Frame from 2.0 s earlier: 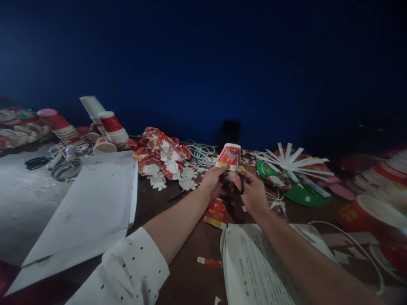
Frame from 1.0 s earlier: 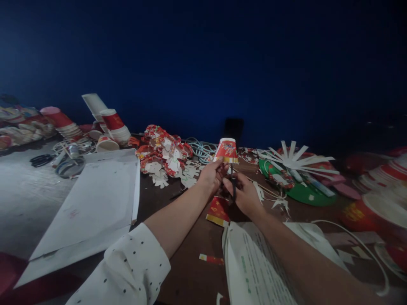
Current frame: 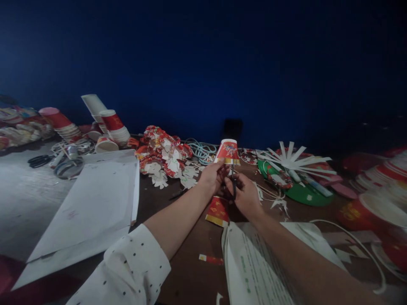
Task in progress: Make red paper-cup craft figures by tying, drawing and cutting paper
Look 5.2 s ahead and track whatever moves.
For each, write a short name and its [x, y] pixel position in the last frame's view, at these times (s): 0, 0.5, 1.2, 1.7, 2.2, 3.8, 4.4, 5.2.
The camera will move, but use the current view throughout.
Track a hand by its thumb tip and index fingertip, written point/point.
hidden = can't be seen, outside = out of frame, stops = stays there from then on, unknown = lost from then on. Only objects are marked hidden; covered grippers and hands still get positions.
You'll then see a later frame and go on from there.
red paper cup panel with white back: [228, 152] [233, 156] [232, 154] [231, 154] [231, 154] [219, 157] stops
black-handled scissors: [232, 180] [237, 178] [239, 178] [241, 177] [243, 175] [237, 176] [237, 175] [246, 172]
left hand: [224, 158]/[224, 162] [230, 158]/[229, 170] [233, 161]/[230, 163] [233, 162]/[231, 159] [234, 162]/[232, 159] [221, 158]/[219, 157] [219, 155]/[220, 155] [222, 156]/[222, 155]
right hand: [225, 179]/[227, 180] [229, 175]/[229, 173] [232, 173]/[230, 172] [233, 174]/[232, 172] [233, 171]/[232, 172] [231, 172]/[229, 179] [233, 175]/[231, 178] [239, 170]/[239, 177]

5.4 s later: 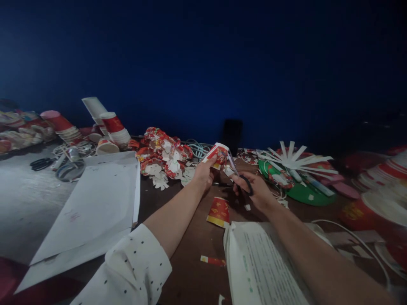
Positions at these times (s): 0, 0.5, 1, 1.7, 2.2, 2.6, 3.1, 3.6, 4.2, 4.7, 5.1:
left hand: [217, 155]/[218, 154] [216, 155]/[217, 153] [222, 157]/[225, 157] stops
right hand: [233, 177]/[233, 181] [230, 179]/[230, 182] [234, 173]/[231, 176] [234, 173]/[231, 177] [236, 172]/[232, 176] [233, 174]/[233, 181] [238, 181]/[236, 178] [238, 183]/[234, 181] [243, 176]/[239, 178] [241, 175]/[242, 178] [241, 174]/[244, 181]

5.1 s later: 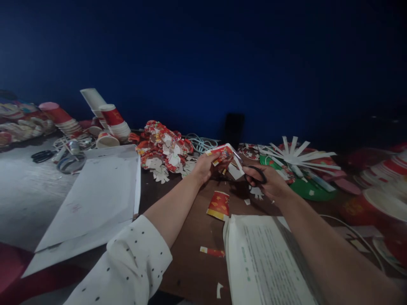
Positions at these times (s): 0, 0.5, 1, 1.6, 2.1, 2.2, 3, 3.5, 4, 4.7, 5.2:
left hand: [221, 152]/[223, 152] [219, 151]/[219, 150] [224, 152]/[224, 153] [224, 152]/[223, 152] [228, 154]/[226, 153] [228, 154]/[226, 153] [229, 156]/[228, 153] [229, 156]/[227, 154] [229, 156]/[227, 154] [232, 159]/[229, 156] [231, 160]/[229, 156]
right hand: [242, 169]/[245, 175] [240, 168]/[242, 175] [237, 171]/[234, 174] [236, 170]/[235, 173] [236, 172]/[234, 170] [236, 172]/[234, 170] [236, 171]/[233, 169] [236, 171]/[233, 169] [236, 171]/[234, 170] stops

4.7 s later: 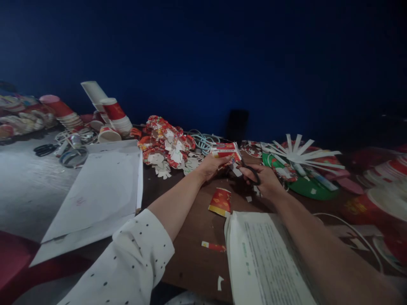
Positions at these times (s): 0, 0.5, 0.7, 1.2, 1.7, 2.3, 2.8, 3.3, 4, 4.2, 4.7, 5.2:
red paper cup panel with white back: [227, 151] [226, 149] [228, 152] [228, 153] [226, 152] [229, 153] [220, 148] [219, 144] [224, 143] [227, 143] [235, 155] [222, 146]
black-handled scissors: [245, 167] [244, 167] [245, 168] [245, 168] [244, 168] [247, 168] [254, 158] [250, 167] [246, 170] [245, 177] stops
left hand: [235, 156]/[232, 153] [235, 157]/[232, 153] [237, 160]/[234, 156] [235, 160]/[232, 156] [233, 160]/[230, 157] [233, 159]/[232, 157] [227, 147]/[227, 152] [226, 153]/[223, 150] [229, 152]/[225, 152] [234, 155]/[230, 152] [235, 157]/[234, 156] [224, 148]/[223, 150]
right hand: [240, 169]/[237, 170] [238, 169]/[237, 170] [239, 169]/[239, 171] [240, 169]/[241, 174] [239, 168]/[241, 173] [242, 166]/[242, 173] [254, 154]/[242, 159] [246, 167]/[248, 162] [247, 177]/[251, 168] [243, 164]/[245, 157] [245, 163]/[244, 162] [245, 175]/[248, 175]

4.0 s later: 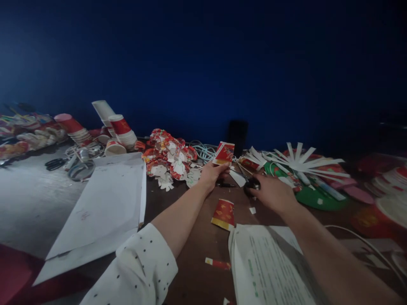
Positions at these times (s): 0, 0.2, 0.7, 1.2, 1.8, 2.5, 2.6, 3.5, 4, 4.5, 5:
red paper cup panel with white back: [225, 154] [228, 154] [236, 166] [223, 157] [224, 159] [216, 155] [216, 154] [223, 157] [223, 157] [223, 158] [228, 161]
black-handled scissors: [248, 180] [247, 188] [247, 188] [248, 185] [251, 188] [249, 174] [250, 172] [241, 179] [242, 179] [242, 180] [245, 180]
left hand: [231, 163]/[227, 162] [235, 165]/[232, 163] [237, 168]/[235, 166] [226, 159]/[224, 160] [226, 160]/[224, 162] [219, 158]/[219, 159] [219, 157]/[219, 159] [225, 160]/[226, 161] [226, 160]/[225, 161] [225, 161]/[224, 160] [233, 165]/[232, 164]
right hand: [250, 188]/[253, 178] [244, 174]/[247, 167] [246, 173]/[246, 172] [248, 185]/[251, 185] [254, 188]/[252, 185] [246, 179]/[247, 170] [245, 178]/[246, 168] [235, 180]/[236, 172] [236, 177]/[234, 176] [236, 179]/[235, 181] [239, 177]/[238, 175]

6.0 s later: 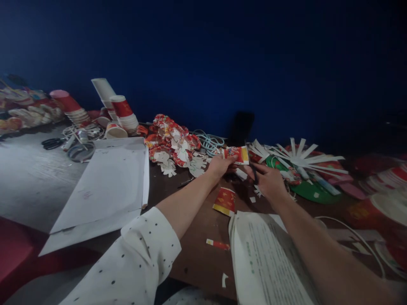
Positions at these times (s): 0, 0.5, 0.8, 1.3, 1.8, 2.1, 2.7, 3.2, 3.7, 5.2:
red paper cup panel with white back: [236, 155] [233, 154] [231, 151] [234, 154] [250, 165] [248, 168] [252, 164] [241, 170] [234, 174] [231, 177]
black-handled scissors: [252, 171] [253, 170] [250, 171] [248, 175] [251, 180] stops
thin dark pen: hidden hidden hidden hidden hidden hidden [236, 173] [226, 163] [219, 174] [222, 177]
left hand: [239, 155]/[236, 157] [235, 154]/[233, 154] [234, 154]/[231, 153] [233, 158]/[240, 155] [238, 162]/[245, 155] [240, 160]/[239, 159] [238, 177]/[237, 169] [229, 158]/[229, 153] [225, 154]/[226, 149] unknown
right hand: [245, 167]/[243, 166] [247, 167]/[246, 166] [251, 177]/[252, 167] [255, 180]/[256, 178] [251, 163]/[251, 162] [250, 166]/[249, 164] [258, 162]/[255, 164] [247, 168]/[247, 160] [239, 172]/[238, 162] [273, 159]/[269, 155]

